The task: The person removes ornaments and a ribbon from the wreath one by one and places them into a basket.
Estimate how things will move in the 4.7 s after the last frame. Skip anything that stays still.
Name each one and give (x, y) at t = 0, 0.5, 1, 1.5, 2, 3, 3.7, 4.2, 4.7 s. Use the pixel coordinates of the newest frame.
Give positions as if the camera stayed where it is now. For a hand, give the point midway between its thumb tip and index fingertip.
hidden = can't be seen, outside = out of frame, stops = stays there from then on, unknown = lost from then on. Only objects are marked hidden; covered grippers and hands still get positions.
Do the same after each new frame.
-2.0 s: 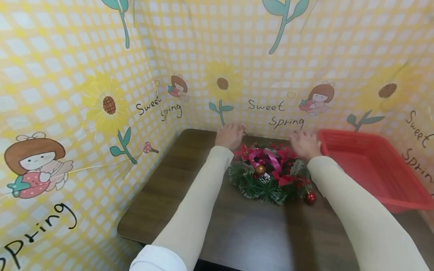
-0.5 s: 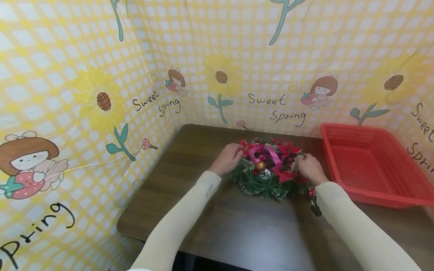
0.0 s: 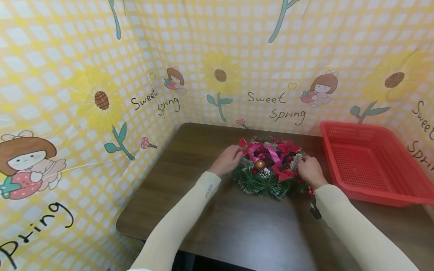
left hand: (236, 153) (237, 153) (238, 154) (254, 162) (250, 158) (250, 164) (248, 154) (256, 152) (254, 147)

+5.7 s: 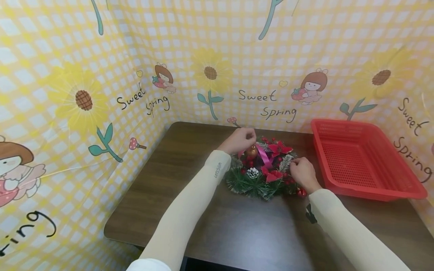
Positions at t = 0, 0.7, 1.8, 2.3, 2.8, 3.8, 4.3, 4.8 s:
gold ball ornament: (252, 152) (272, 150) (290, 152) (346, 151) (330, 164) stops
left hand: (247, 141) (265, 136) (262, 141) (236, 160) (236, 165) stops
right hand: (281, 163) (285, 165) (285, 140) (338, 141) unknown

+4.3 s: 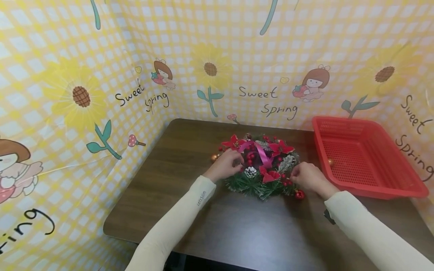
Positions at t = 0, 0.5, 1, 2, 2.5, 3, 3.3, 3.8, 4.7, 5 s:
Christmas wreath with red flowers: (261, 165) (261, 165) (261, 165) (261, 165) (261, 165) (261, 165) (261, 165) (258, 165) (251, 167) (251, 164)
red ball ornament: (299, 195) (298, 195) (301, 188) hidden hidden (341, 169) stops
left hand: (235, 165) (235, 165) (235, 164) (235, 165) (235, 165) (234, 162) (234, 168) (232, 174) (220, 168) (224, 166)
right hand: (283, 177) (281, 181) (295, 172) unknown

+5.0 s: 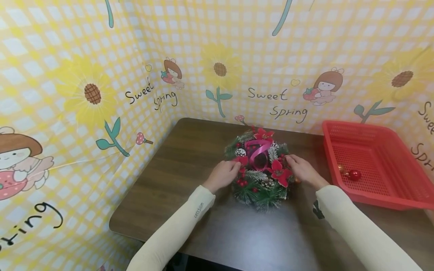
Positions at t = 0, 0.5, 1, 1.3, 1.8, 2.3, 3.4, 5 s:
gold ball ornament: (297, 180) (284, 199) (271, 200) (266, 203) (266, 203) (266, 204) (273, 186) hidden
left hand: (231, 168) (227, 159) (232, 165) (232, 165) (232, 165) (231, 165) (231, 165) (234, 167)
right hand: (278, 157) (286, 159) (280, 173) (277, 172) (261, 182) (261, 186) (270, 171) (340, 149)

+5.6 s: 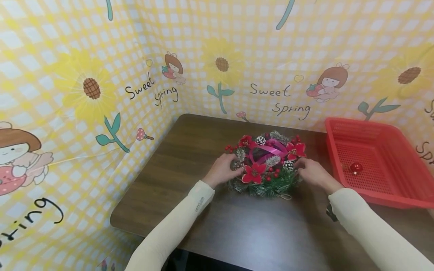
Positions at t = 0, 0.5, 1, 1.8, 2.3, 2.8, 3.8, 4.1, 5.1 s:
gold ball ornament: hidden hidden hidden (303, 197) (306, 192) (283, 203) (285, 203) (285, 203) (285, 198)
left hand: (234, 165) (221, 153) (233, 172) (226, 155) (235, 168) (230, 160) (230, 161) unknown
right hand: (286, 170) (285, 177) (295, 149) (295, 158) (291, 162) (286, 166) (274, 184) (273, 187) (278, 182)

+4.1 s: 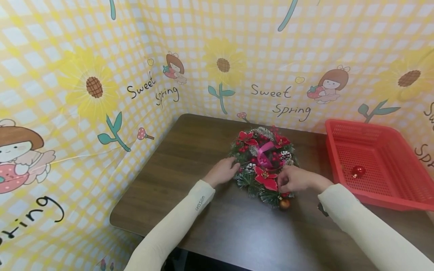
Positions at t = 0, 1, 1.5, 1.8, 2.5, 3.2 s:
right hand: (272, 188) (278, 183) (284, 184) (283, 185) (277, 181) (278, 187)

